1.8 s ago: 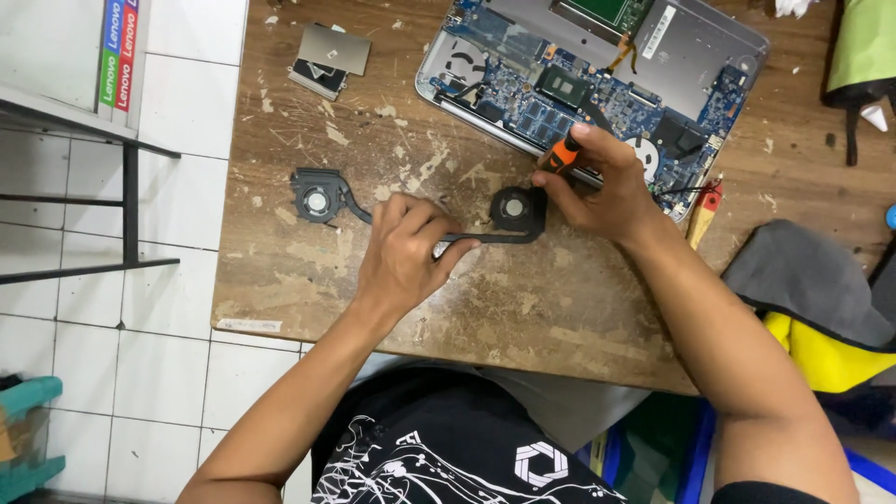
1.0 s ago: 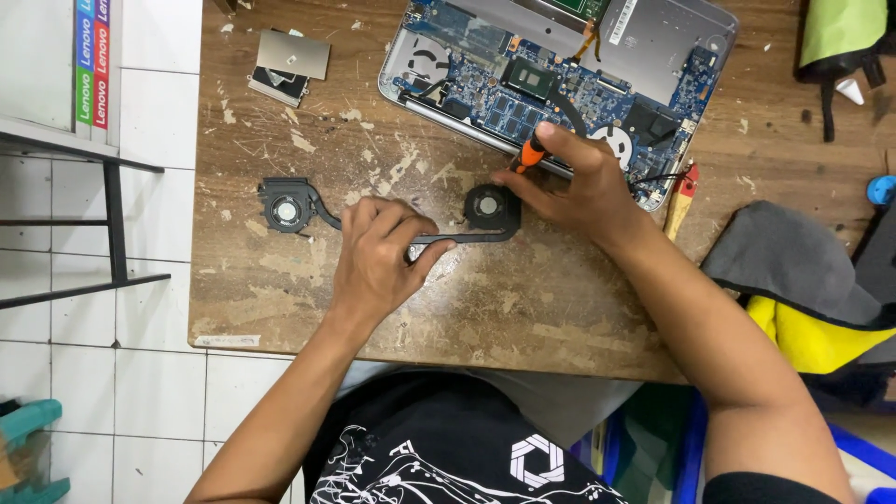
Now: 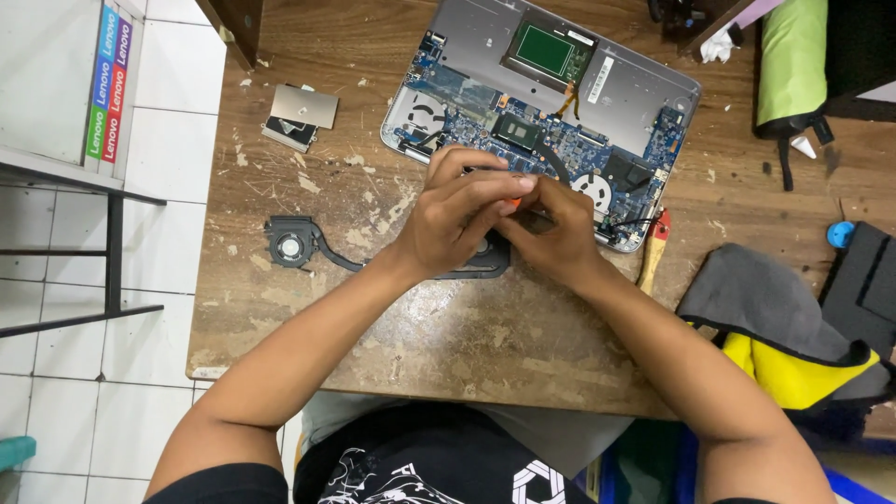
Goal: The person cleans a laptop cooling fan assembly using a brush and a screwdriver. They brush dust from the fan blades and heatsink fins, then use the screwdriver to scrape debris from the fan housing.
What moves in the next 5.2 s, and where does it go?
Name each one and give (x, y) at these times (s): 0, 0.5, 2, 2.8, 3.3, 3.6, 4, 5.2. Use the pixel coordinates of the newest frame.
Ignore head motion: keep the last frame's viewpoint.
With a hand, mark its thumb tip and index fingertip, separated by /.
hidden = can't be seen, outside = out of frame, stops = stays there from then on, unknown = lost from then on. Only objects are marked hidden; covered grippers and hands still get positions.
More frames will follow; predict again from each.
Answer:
orange and black screwdriver: (514, 203) hidden (507, 230) (502, 224) (499, 223) (497, 223) (493, 223) (519, 225)
left hand: (513, 206)/(529, 184) (519, 233)/(533, 215) (513, 241)/(510, 225) (509, 241)/(513, 230) (506, 241)/(507, 229) (504, 242)/(505, 222) (508, 239)/(497, 220) (526, 242)/(528, 218)
right hand: (490, 207)/(513, 209) (492, 226)/(507, 222) (490, 238)/(499, 228) (485, 243)/(497, 232) (487, 244)/(488, 228) (488, 240)/(479, 234) (490, 237)/(486, 231) (502, 239)/(505, 228)

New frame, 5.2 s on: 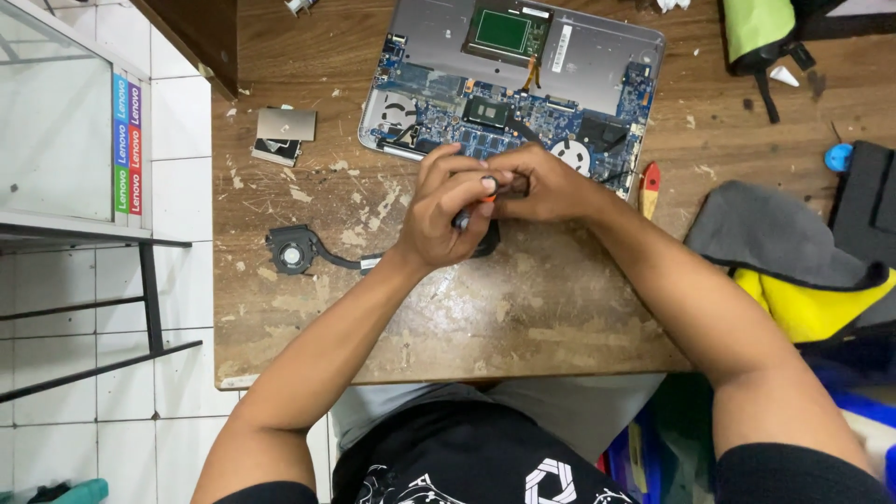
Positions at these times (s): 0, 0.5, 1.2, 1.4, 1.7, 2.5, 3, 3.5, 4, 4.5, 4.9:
orange and black screwdriver: (490, 195) (490, 181) (478, 165) (477, 160) (478, 162) (487, 164) (493, 164) (494, 166) stops
left hand: (494, 207)/(493, 184) (506, 191)/(504, 170) (488, 178)/(479, 153) (471, 175)/(480, 147) (484, 173)/(482, 145) (494, 182)/(493, 141) (499, 185)/(497, 172) (500, 186)/(488, 171) (501, 186)/(487, 177) (498, 187)/(483, 180) (496, 188)/(495, 176)
right hand: (480, 213)/(482, 201) (469, 205)/(480, 192) (466, 183)/(478, 177) (470, 184)/(474, 177) (476, 195)/(477, 177) (483, 171)/(477, 135) (485, 174)/(482, 144) (482, 172)/(480, 134) (479, 178)/(474, 144) (477, 176)/(474, 143) (481, 177)/(475, 135)

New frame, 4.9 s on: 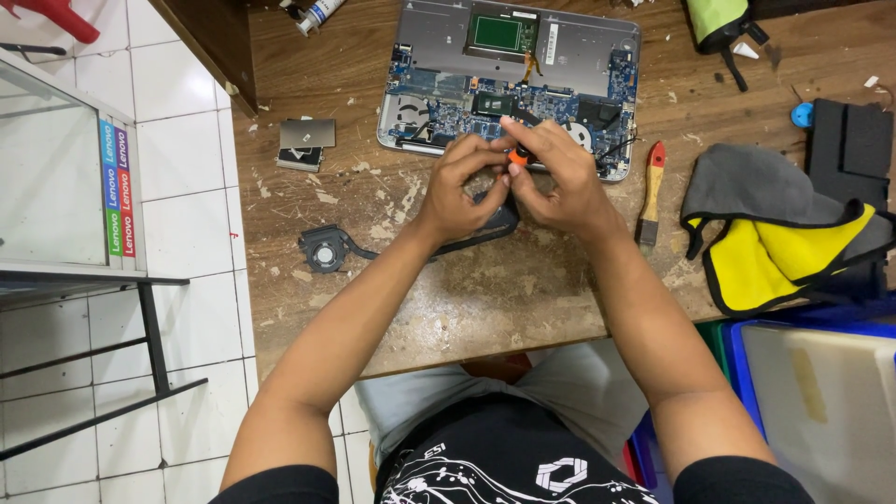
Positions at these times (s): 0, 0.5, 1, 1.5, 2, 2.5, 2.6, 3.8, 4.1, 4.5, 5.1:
left hand: (512, 178)/(511, 166) (510, 177)/(504, 165) (509, 177)/(492, 172) (507, 179)/(494, 175) (506, 180)/(505, 171) stops

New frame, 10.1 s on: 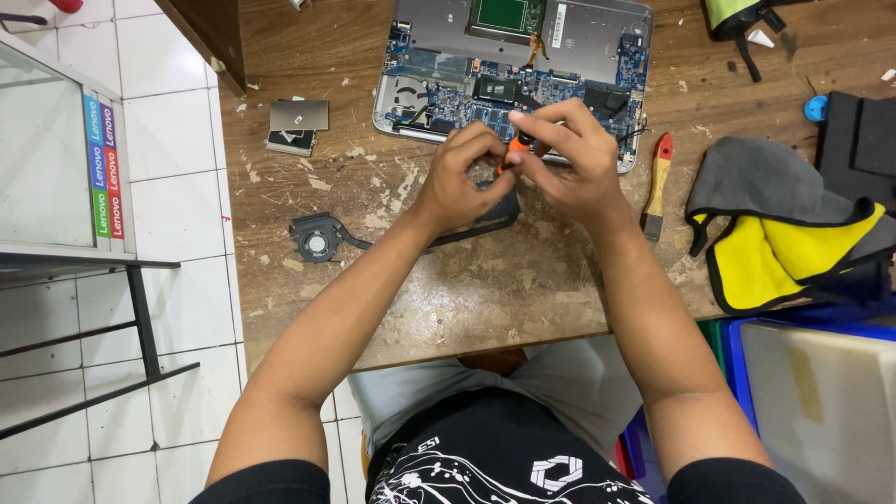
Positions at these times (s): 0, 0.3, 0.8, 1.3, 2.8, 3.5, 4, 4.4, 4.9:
right hand: (511, 147)/(514, 113) (516, 147)/(522, 107) (512, 151)/(525, 103) (512, 152)/(528, 97) (510, 153)/(505, 113) stops

